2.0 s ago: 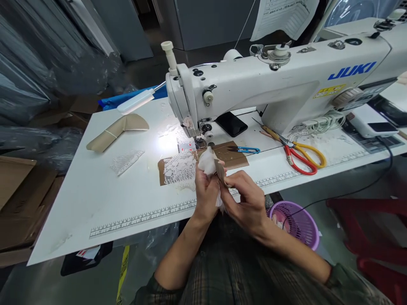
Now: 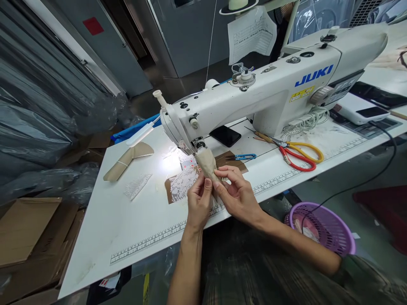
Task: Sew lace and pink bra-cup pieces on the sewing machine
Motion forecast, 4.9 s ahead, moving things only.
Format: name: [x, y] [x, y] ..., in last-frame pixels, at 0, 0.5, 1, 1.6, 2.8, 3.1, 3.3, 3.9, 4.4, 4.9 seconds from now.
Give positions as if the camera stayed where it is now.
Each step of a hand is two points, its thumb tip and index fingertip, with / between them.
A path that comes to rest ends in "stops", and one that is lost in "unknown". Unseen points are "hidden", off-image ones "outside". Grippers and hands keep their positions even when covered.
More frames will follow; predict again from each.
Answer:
white mesh bundle with tan paper wrap: [209, 169] [212, 172] [239, 174] [235, 174] [214, 166] [222, 168] [227, 167] [231, 171] [239, 170] [237, 208]
white rubber band: hidden hidden hidden hidden [246, 184] [237, 183] [234, 187] [243, 183] [250, 178] [256, 218]
left hand: [211, 181]/[215, 174] [219, 181]/[218, 174] [244, 186]/[240, 172] [238, 178]/[235, 176] [219, 176]/[209, 171] [229, 183]/[220, 175] [233, 189]/[230, 175] [235, 195]/[233, 178] [242, 201]/[233, 187] [234, 216]/[225, 230]
right hand: [215, 184]/[213, 174] [226, 186]/[212, 177] [247, 165]/[244, 165] [279, 147]/[270, 150] [234, 182]/[238, 179] [225, 179]/[225, 181] [220, 184]/[211, 178] [228, 174]/[217, 179] [231, 171]/[219, 172] [236, 226]/[230, 231]

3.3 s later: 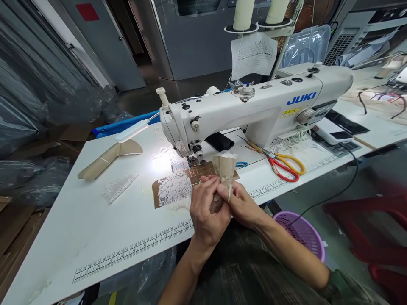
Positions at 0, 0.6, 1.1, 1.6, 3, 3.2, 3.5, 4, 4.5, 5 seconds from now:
white mesh bundle with tan paper wrap: [224, 172] [227, 176] [234, 176] [231, 214] [231, 190] [234, 167] [237, 145] [235, 141] stops
white rubber band: [230, 193] [239, 189] [245, 185] [250, 224] [228, 201] hidden hidden hidden hidden hidden
white rubber band: [206, 184] [206, 184] [206, 184] [206, 184] [206, 184] [206, 184] [206, 184] [206, 184] [205, 188] [275, 135]
left hand: [227, 195]/[226, 180] [229, 201]/[228, 184] [235, 207]/[228, 192] [228, 223]/[217, 237] [234, 218]/[224, 194] [204, 232]/[199, 206] [174, 242]/[172, 203] [175, 235]/[178, 203] [177, 245]/[196, 208] [181, 243]/[196, 209]
right hand: [217, 189]/[206, 183] [225, 180]/[212, 184] [227, 176]/[215, 177] [231, 232]/[223, 238] [226, 208]/[225, 198] unknown

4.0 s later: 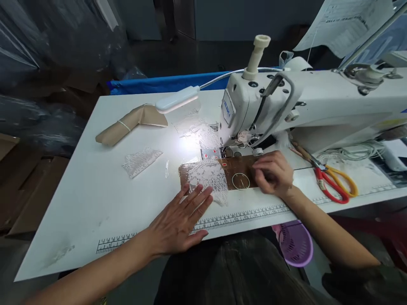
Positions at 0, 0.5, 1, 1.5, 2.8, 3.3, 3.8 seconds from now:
white rubber band: [240, 180] [239, 185] [343, 144] hidden hidden hidden hidden
pale pink lace piece: [207, 179] [208, 177] [209, 178] [211, 182] [190, 179] [202, 177] [204, 173]
pale pink lace piece: [141, 162] [141, 162] [141, 162] [141, 162] [104, 164] [123, 185] [123, 185]
left hand: [204, 228]/[216, 199] [205, 239]/[234, 207] [209, 237]/[234, 208] [211, 235]/[224, 210] [87, 153]/[91, 160] [187, 191]/[194, 185] [206, 181]/[205, 173]
right hand: [256, 170]/[255, 167] [243, 179]/[241, 180] [351, 144]/[341, 141] [317, 187]/[292, 173] [195, 195]/[191, 185] [232, 172]/[222, 170] [226, 168]/[217, 165]

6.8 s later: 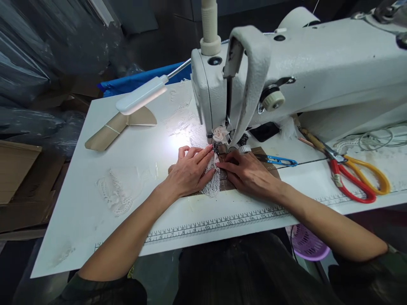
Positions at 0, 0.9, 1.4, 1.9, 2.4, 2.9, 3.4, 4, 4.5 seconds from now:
pale pink lace piece: [211, 173] [211, 169] [213, 165] [207, 162] [209, 159] [210, 160] [210, 158] [207, 158] [205, 153]
left hand: [214, 171]/[217, 156] [215, 172]/[217, 162] [214, 163]/[215, 153] [205, 158]/[206, 145] [210, 174]/[210, 176] [214, 180]/[215, 179] [213, 178]/[214, 181] [216, 194]/[217, 181] [215, 189]/[219, 173]
right hand: [227, 172]/[217, 168] [227, 172]/[217, 164] [226, 166]/[218, 159] [241, 155]/[232, 154] [233, 175]/[225, 165] [227, 168]/[223, 165] [232, 161]/[223, 158] [229, 172]/[216, 167] [227, 168]/[217, 161]

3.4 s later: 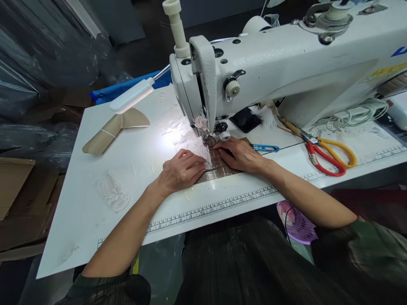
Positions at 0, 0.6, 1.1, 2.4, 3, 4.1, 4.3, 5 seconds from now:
pale pink lace piece: [200, 150] [198, 150] [196, 147] [192, 138] [188, 132] [182, 123] stops
pale pink lace piece: [113, 192] [113, 192] [113, 192] [113, 192] [113, 192] [117, 193] [127, 189] [197, 168]
left hand: [204, 168]/[205, 171] [207, 182]/[208, 170] [207, 178]/[209, 164] [209, 170]/[205, 147] [204, 154]/[200, 137] [98, 174]/[96, 175] [111, 168]/[107, 172] [185, 147]/[183, 137]
right hand: [220, 152]/[213, 150] [219, 162]/[207, 159] [217, 158]/[208, 154] [218, 145]/[218, 151] [225, 148]/[220, 148] [221, 160]/[215, 158] [219, 162]/[212, 161] [217, 156]/[211, 144]

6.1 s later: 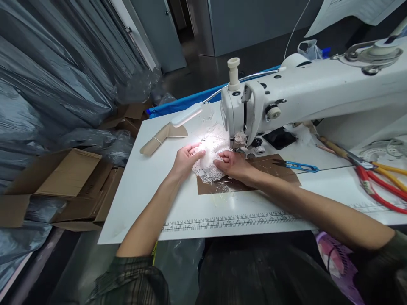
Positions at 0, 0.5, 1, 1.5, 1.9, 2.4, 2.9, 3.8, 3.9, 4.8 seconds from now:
pale pink lace piece: [209, 164] [195, 152] [198, 152] [198, 153] [192, 165] [197, 166] [199, 173] [194, 173] [197, 177] [190, 172]
left hand: [208, 153]/[204, 147] [181, 143]/[181, 144] [188, 145]/[181, 144] [188, 145]/[182, 144] [198, 154]/[193, 142] [202, 158]/[200, 144] [200, 165]/[195, 146] [201, 165]/[196, 170] [202, 176]/[196, 178] [197, 163]/[194, 167]
right hand: [212, 164]/[214, 161] [205, 143]/[205, 145] [211, 143]/[205, 145] [212, 143]/[207, 145] [201, 148]/[200, 156] [196, 152]/[201, 159] [200, 147]/[205, 154] [196, 161]/[202, 162] [205, 160]/[206, 161] [194, 157]/[201, 161]

